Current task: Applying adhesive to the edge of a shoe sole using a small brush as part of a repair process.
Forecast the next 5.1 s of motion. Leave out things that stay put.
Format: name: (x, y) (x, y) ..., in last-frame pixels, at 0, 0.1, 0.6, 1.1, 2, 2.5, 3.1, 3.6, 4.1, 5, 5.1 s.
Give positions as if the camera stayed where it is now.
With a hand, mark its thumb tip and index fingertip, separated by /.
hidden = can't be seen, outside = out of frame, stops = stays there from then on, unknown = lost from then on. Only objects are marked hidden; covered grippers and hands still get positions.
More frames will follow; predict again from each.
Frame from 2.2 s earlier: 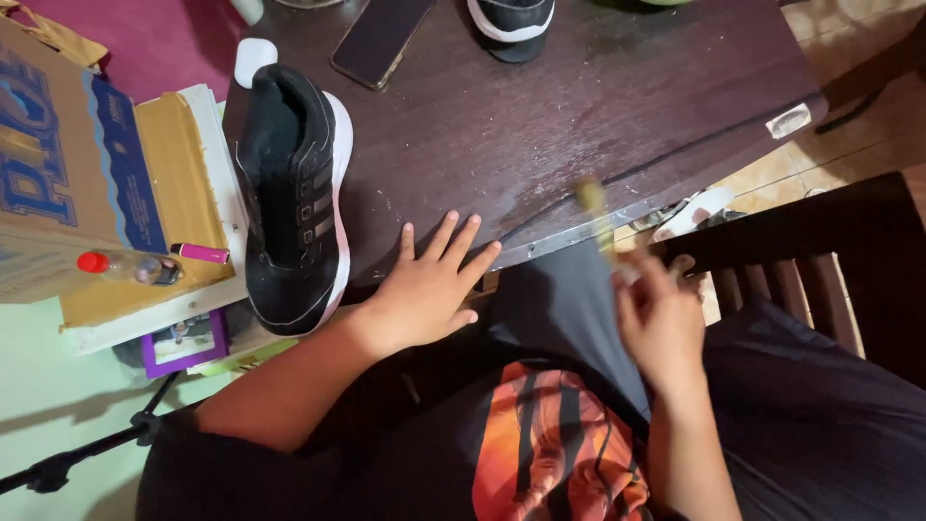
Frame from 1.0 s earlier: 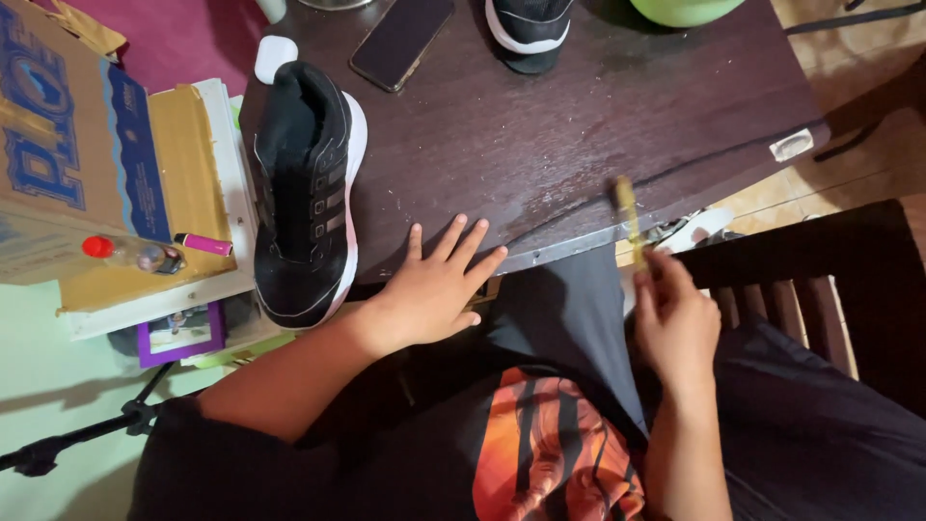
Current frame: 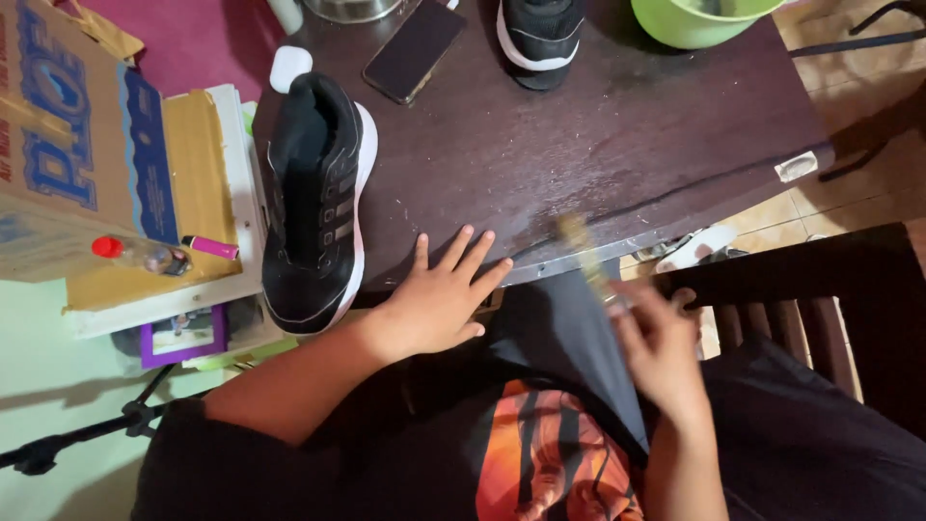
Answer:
yellow toothbrush: (590, 265) (554, 282) (589, 261) (592, 258) (593, 254) (574, 255) (576, 258) (571, 260) (545, 272) (572, 252) (606, 240)
left hand: (477, 330)/(505, 263) (476, 332)/(505, 263) (475, 325)/(502, 264) (474, 315)/(487, 266) (488, 314)/(508, 257) (492, 322)/(519, 263) (516, 303)/(525, 243) (505, 294)/(512, 247) (495, 299)/(510, 250) (480, 318)/(510, 257) (478, 320)/(509, 260)
right hand: (612, 313)/(607, 290) (586, 323)/(574, 303) (613, 315)/(608, 291) (611, 310)/(606, 287) (607, 307)/(609, 280) (592, 305)/(587, 282) (593, 307)/(591, 283) (590, 318)/(590, 288) (567, 324)/(565, 293) (586, 305)/(582, 273) (619, 290)/(618, 268)

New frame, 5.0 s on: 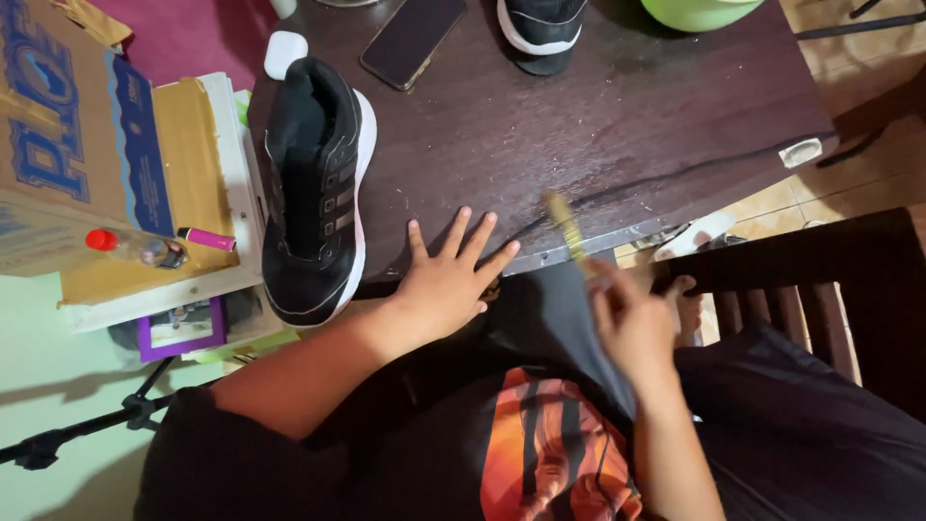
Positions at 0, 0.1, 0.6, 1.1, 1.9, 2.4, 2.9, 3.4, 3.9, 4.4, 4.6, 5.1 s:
yellow toothbrush: (574, 240) (608, 227) (570, 248) (570, 252) (565, 251) (590, 241) (569, 253) (539, 276) (553, 270) (595, 248) (615, 242) (562, 268)
black shoelace: (666, 175) (666, 177) (671, 175) (668, 180) (664, 180) (667, 180) (668, 176) (662, 184) (664, 187) (669, 200) (663, 202) (589, 258)
left hand: (482, 308)/(512, 246) (480, 309)/(511, 249) (483, 302)/(507, 244) (481, 310)/(499, 251) (490, 322)/(504, 259) (484, 336)/(515, 277) (483, 335)/(514, 278) (479, 335)/(511, 277) (478, 333)/(511, 270) (478, 335)/(501, 264) stops
right hand: (588, 293)/(585, 261) (622, 278)/(620, 256) (591, 309)/(589, 285) (590, 311)/(583, 287) (580, 308)/(579, 302) (604, 292)/(601, 284) (588, 299)/(588, 295) (561, 322)/(559, 319) (577, 321)/(574, 316) (608, 308)/(601, 292) (620, 295)/(622, 278) (583, 323)/(584, 311)

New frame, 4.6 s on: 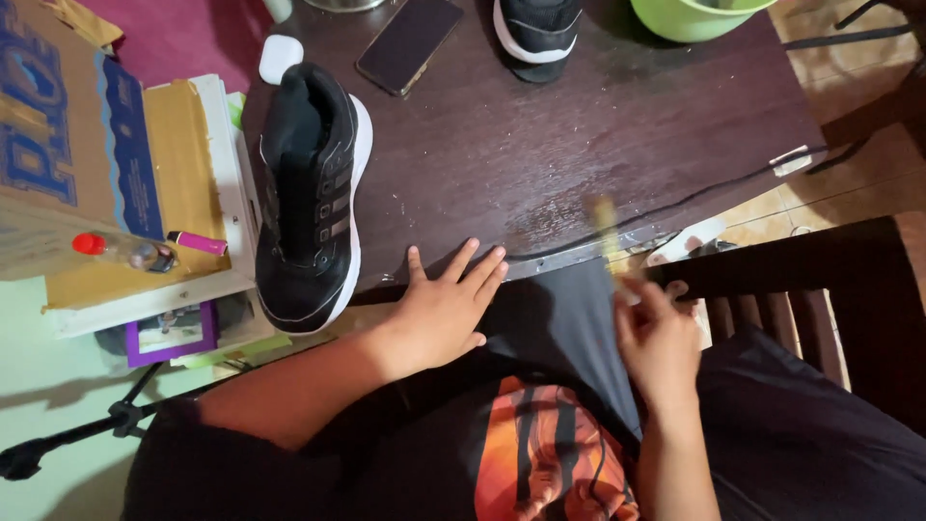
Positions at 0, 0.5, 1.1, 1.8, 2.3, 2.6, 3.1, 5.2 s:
yellow toothbrush: (613, 249) (560, 274) (644, 268) (902, 245) (890, 111) (885, 44) (564, 288) hidden
black shoelace: (661, 210) (588, 265) (534, 281) (679, 229) (661, 167) (664, 158) (658, 172) (637, 193)
right hand: (618, 302)/(620, 285) (582, 329)/(582, 318) (607, 269)/(587, 275) (866, 187)/(845, 167) (877, 62)/(903, 10) (871, 70)/(859, 91) (598, 326)/(596, 301) unknown

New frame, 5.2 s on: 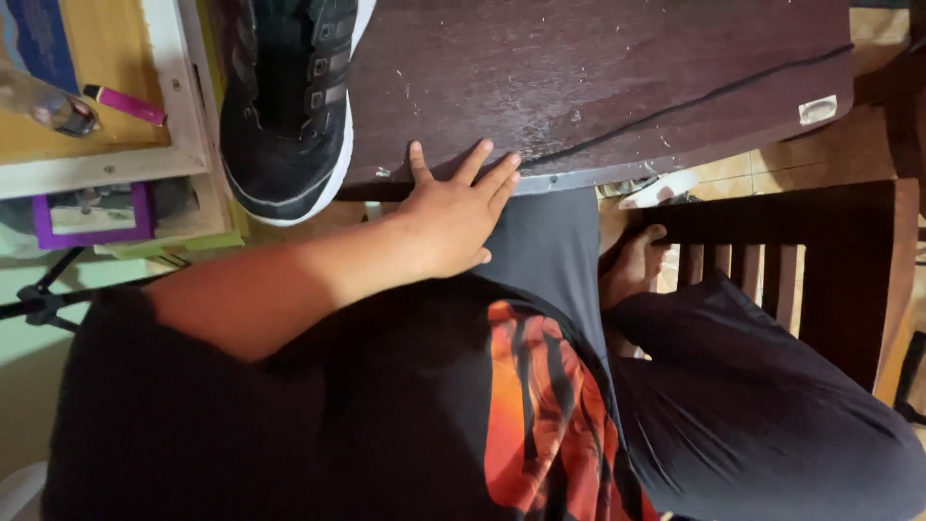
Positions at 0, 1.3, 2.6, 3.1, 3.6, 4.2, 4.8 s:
yellow toothbrush: hidden (619, 175) (560, 192) (578, 187) (601, 170) (596, 184) (589, 190)
black shoelace: (680, 106) (700, 99) (708, 95) stops
left hand: (479, 257)/(509, 180) (483, 259)/(511, 180) (481, 259)/(510, 181) (479, 259)/(507, 185) (481, 266)/(524, 199) stops

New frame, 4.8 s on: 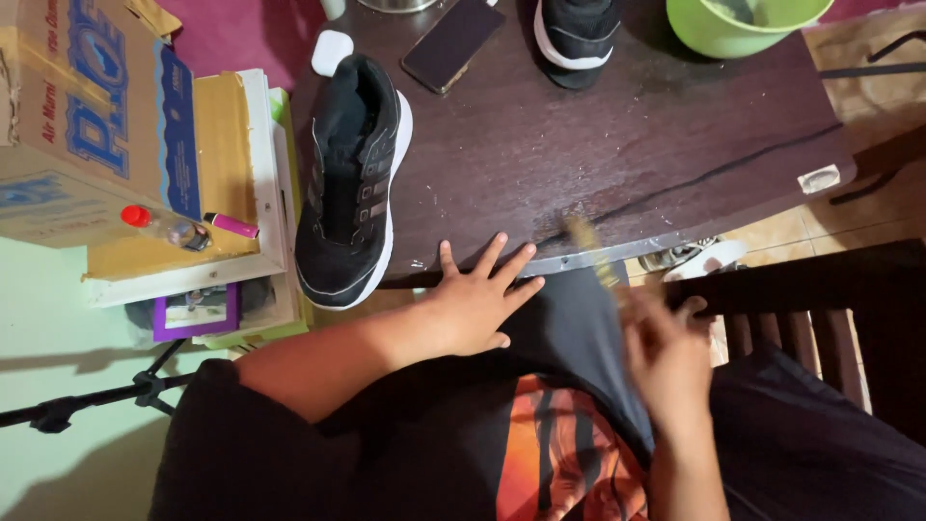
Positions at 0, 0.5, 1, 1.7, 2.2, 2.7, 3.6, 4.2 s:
yellow toothbrush: (600, 265) (626, 246) (584, 265) (626, 257) (596, 267) (566, 276) (596, 258) hidden
right hand: (627, 324)/(623, 287) (637, 318)/(635, 281) (614, 324)/(608, 292) (636, 315)/(632, 290) (620, 326)/(618, 305) (609, 330)/(599, 303) (620, 312)/(616, 291) (482, 300)/(479, 287)

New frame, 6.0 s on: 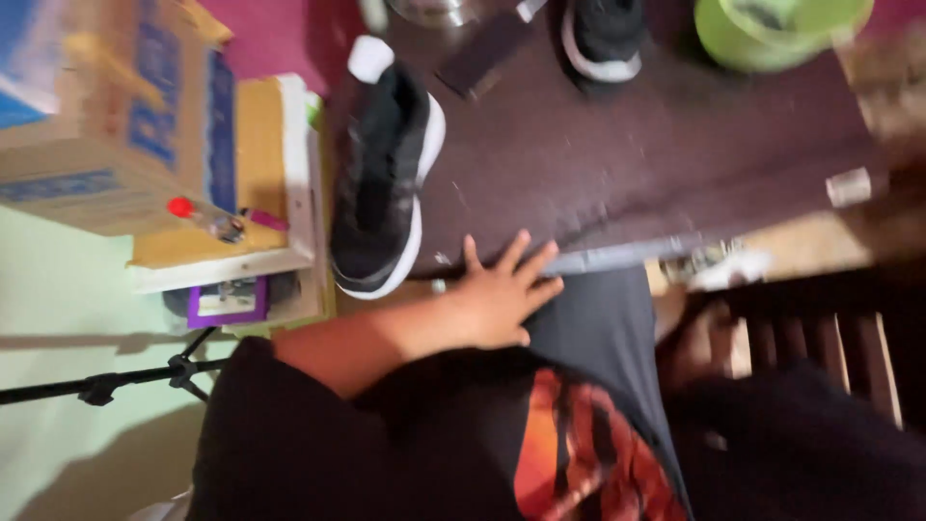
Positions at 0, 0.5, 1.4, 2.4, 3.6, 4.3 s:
yellow toothbrush: hidden (627, 266) (587, 273) (630, 261) (607, 274) (655, 250)
black shoelace: (694, 181) (718, 185) (712, 189) (718, 191) stops
right hand: (706, 106)/(681, 373) (648, 317)/(643, 291) (617, 322)/(607, 298) (651, 313)/(652, 298) (632, 330)/(636, 319) (666, 305)/(668, 281)

